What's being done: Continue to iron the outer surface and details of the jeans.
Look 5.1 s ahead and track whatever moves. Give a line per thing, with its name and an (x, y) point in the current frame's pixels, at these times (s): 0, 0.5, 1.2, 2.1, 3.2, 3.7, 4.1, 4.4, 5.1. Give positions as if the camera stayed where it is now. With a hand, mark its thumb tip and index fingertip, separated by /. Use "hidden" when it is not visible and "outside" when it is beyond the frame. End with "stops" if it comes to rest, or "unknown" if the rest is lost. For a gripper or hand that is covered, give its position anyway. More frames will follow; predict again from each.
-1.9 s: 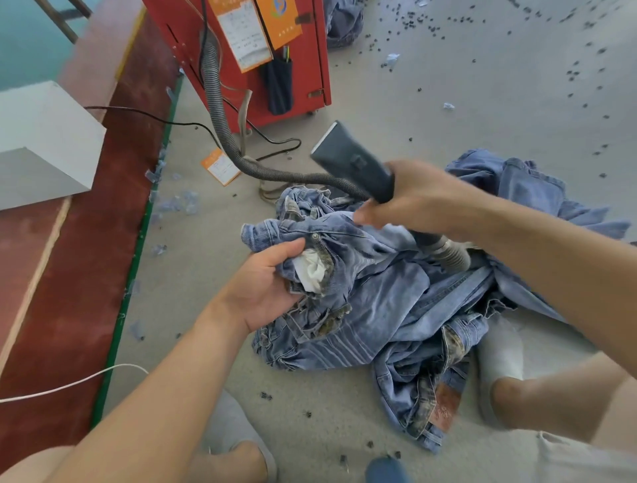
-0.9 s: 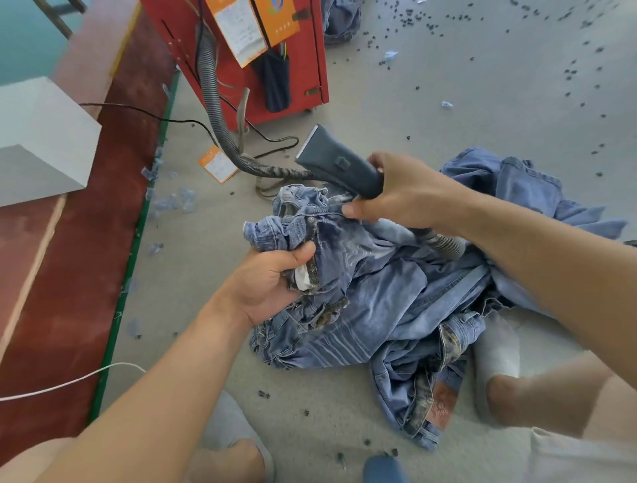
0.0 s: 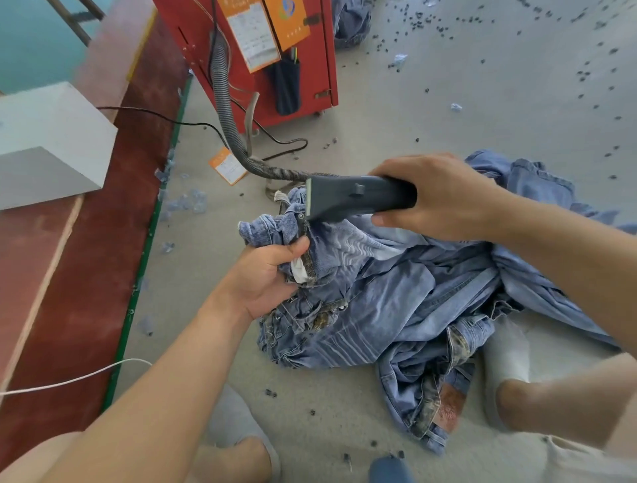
dark handheld ironing nozzle with hose: (358, 196) (352, 205) (366, 165) (383, 217) (399, 205) (411, 206) (409, 203) (392, 234) (363, 227)
light blue jeans: (363, 254) (361, 256) (365, 249) (352, 244) (351, 234) (346, 216) (348, 213) (340, 213) (333, 197)
left hand: (311, 244)/(323, 220) (307, 246)/(321, 226) (306, 248)/(318, 229) (281, 247)/(282, 238) (277, 225)/(276, 215) (270, 167)/(297, 178) (270, 196)/(287, 181) (264, 197)/(282, 180) (257, 202)/(277, 180)
right hand: (373, 215)/(367, 192) (366, 223)/(357, 203) (380, 186)/(380, 171) (401, 227)/(389, 205) (416, 222)/(420, 208) (428, 229)/(427, 210) (431, 218)/(432, 194) (411, 237)/(405, 221) (383, 236)/(375, 216)

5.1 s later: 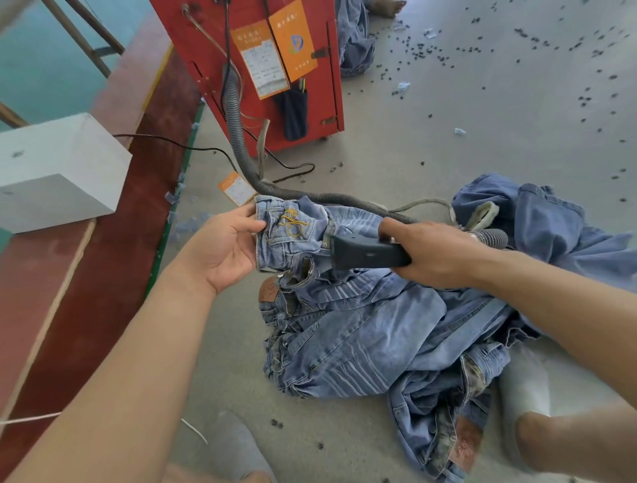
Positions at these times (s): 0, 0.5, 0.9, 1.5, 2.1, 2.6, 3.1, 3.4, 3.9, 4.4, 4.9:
dark handheld ironing nozzle with hose: (373, 254) (375, 260) (397, 247) (384, 254) (370, 261) (404, 210) (367, 238) (404, 190) (342, 243) (358, 241) (359, 236)
light blue jeans: (343, 224) (340, 231) (342, 239) (337, 234) (340, 231) (359, 248) (348, 261) (360, 245) (345, 270) (357, 279) (367, 278)
left hand: (268, 230)/(287, 207) (260, 235)/(280, 213) (259, 242)/(282, 222) (259, 237)/(283, 218) (259, 240)/(283, 218) (259, 240)/(282, 218) (258, 247)/(278, 222) (259, 248)/(279, 225) (287, 247)/(303, 214) (280, 233)/(312, 218) (277, 217)/(317, 208)
right hand: (394, 263)/(385, 243) (398, 269)/(389, 252) (421, 255)/(412, 236) (407, 262)/(399, 245) (396, 269)/(384, 251) (419, 231)/(422, 211) (387, 248)/(384, 233) (414, 217)/(418, 193) (358, 257)/(353, 238) (378, 255)/(385, 247) (379, 255)/(390, 250)

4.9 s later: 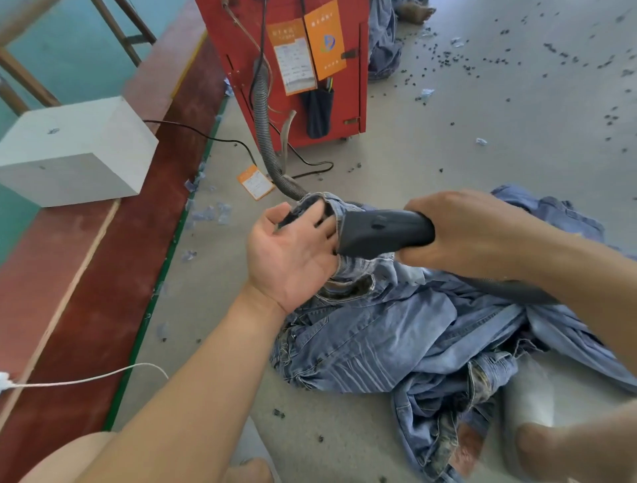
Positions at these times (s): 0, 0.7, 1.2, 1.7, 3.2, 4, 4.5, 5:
dark handheld ironing nozzle with hose: (385, 231) (422, 191) (419, 203) (399, 222) (425, 164) (416, 183) (409, 211) (403, 185)
light blue jeans: (388, 273) (391, 263) (396, 267) (401, 272) (397, 269) (394, 270) (397, 273) (405, 278)
left hand: (306, 207)/(343, 202) (300, 199)/(351, 197) (314, 203)/(366, 203) (318, 211)/(367, 213) (332, 210)/(359, 205) (368, 241)/(372, 218) (327, 218)/(357, 202) (348, 229)/(391, 222)
right hand: (403, 250)/(414, 246) (426, 221)/(437, 208) (429, 228)/(442, 221) (413, 244)/(424, 236) (404, 189)/(426, 205) (396, 223)/(410, 214) (421, 249)/(431, 231) (384, 222)/(412, 207)

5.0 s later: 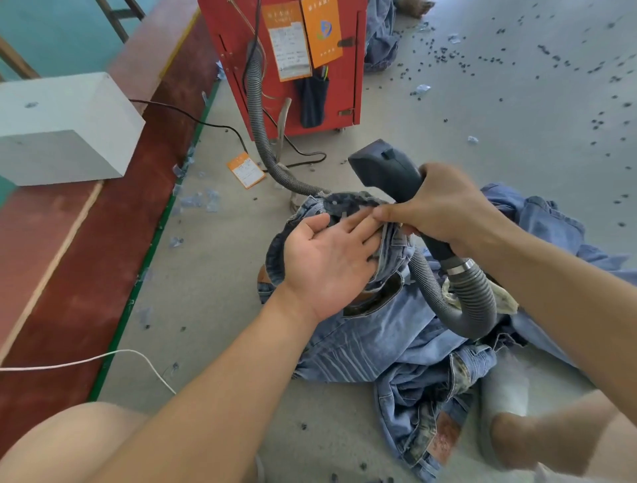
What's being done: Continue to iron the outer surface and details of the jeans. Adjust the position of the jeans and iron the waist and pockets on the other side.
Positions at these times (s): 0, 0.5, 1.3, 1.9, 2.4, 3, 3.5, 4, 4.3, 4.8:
dark handheld ironing nozzle with hose: (395, 176) (448, 156) (451, 159) (411, 157) (425, 167) (445, 185) (456, 196) (454, 196) (459, 205) (468, 201)
light blue jeans: (393, 269) (381, 254) (375, 256) (363, 256) (362, 272) (384, 272) (394, 301) (398, 304) (404, 336) (387, 266)
left hand: (338, 218)/(382, 213) (375, 277)/(369, 292) (271, 237)/(256, 241) (306, 281)/(312, 289) (282, 290)/(299, 286) (333, 299)/(350, 281) (308, 267)/(326, 252) (326, 272)/(345, 264) (322, 381)/(346, 373) (248, 249)/(270, 227)
right hand: (375, 213)/(403, 199) (422, 189)/(437, 194) (429, 195)/(441, 197) (396, 190)/(406, 180) (427, 202)/(444, 183) (454, 214)/(466, 196) (465, 223)/(479, 205) (463, 223)/(480, 206) (472, 231)/(479, 211) (478, 228)/(488, 199)

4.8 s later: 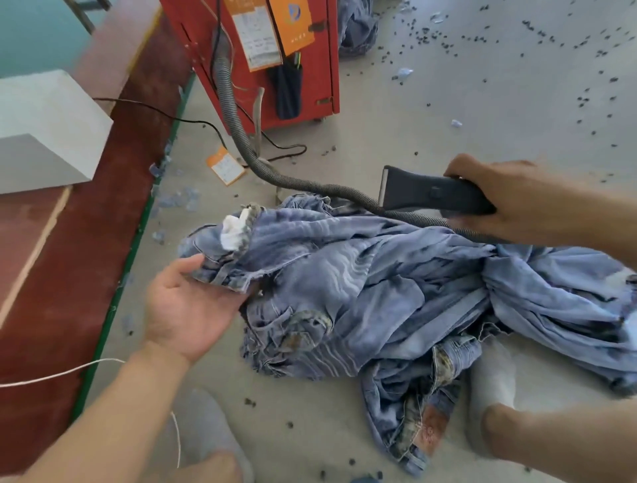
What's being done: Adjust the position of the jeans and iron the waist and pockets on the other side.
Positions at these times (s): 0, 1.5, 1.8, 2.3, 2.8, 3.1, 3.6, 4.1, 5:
dark handheld ironing nozzle with hose: (436, 193) (339, 257) (310, 251) (341, 257) (345, 250) (358, 233) (353, 249) (358, 263) (367, 240)
light blue jeans: (358, 264) (328, 295) (329, 296) (334, 294) (341, 291) (344, 284) (344, 290) (342, 297) (343, 287)
left hand: (207, 255)/(235, 229) (286, 298)/(297, 292) (285, 288)/(297, 280) (281, 262)/(303, 264) (285, 268)/(301, 261) (287, 267)/(299, 258) (290, 271)/(301, 260) (288, 272)/(298, 257) (290, 268)/(300, 252)
right hand: (447, 221)/(456, 191) (350, 259)/(339, 246) (329, 260)/(313, 240) (357, 260)/(342, 245) (363, 259)/(345, 241) (372, 247)/(354, 225) (371, 252)/(354, 236) (371, 279)/(362, 255) (370, 253)/(376, 236)

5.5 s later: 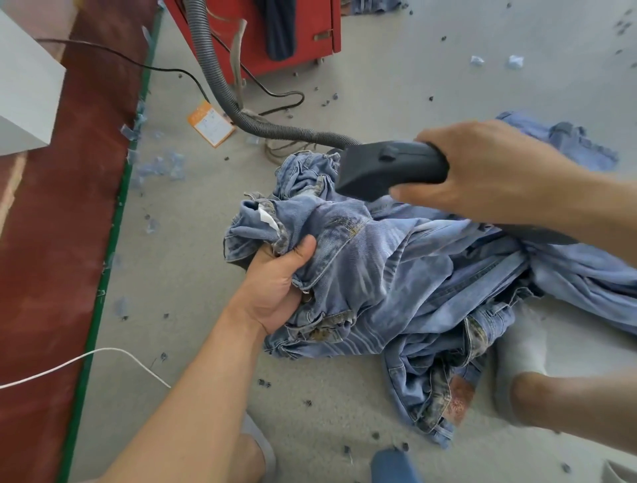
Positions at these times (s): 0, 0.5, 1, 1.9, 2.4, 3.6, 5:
dark handheld ironing nozzle with hose: (392, 167) (389, 172) (395, 163) (367, 213) (416, 192) (361, 185) (390, 176)
light blue jeans: (376, 254) (383, 252) (380, 253) (375, 269) (370, 255) (368, 258) (369, 269)
left hand: (315, 238)/(323, 219) (317, 236)/(328, 217) (318, 239)/(328, 221) (320, 240)/(331, 217) (269, 216)/(289, 199) (209, 221)/(261, 218) (274, 328)/(283, 303)
right hand: (392, 191)/(416, 183) (394, 193)/(409, 181) (399, 188)/(406, 170) (380, 231)/(378, 208) (425, 213)/(419, 186) (371, 211)/(366, 182) (403, 194)/(400, 171)

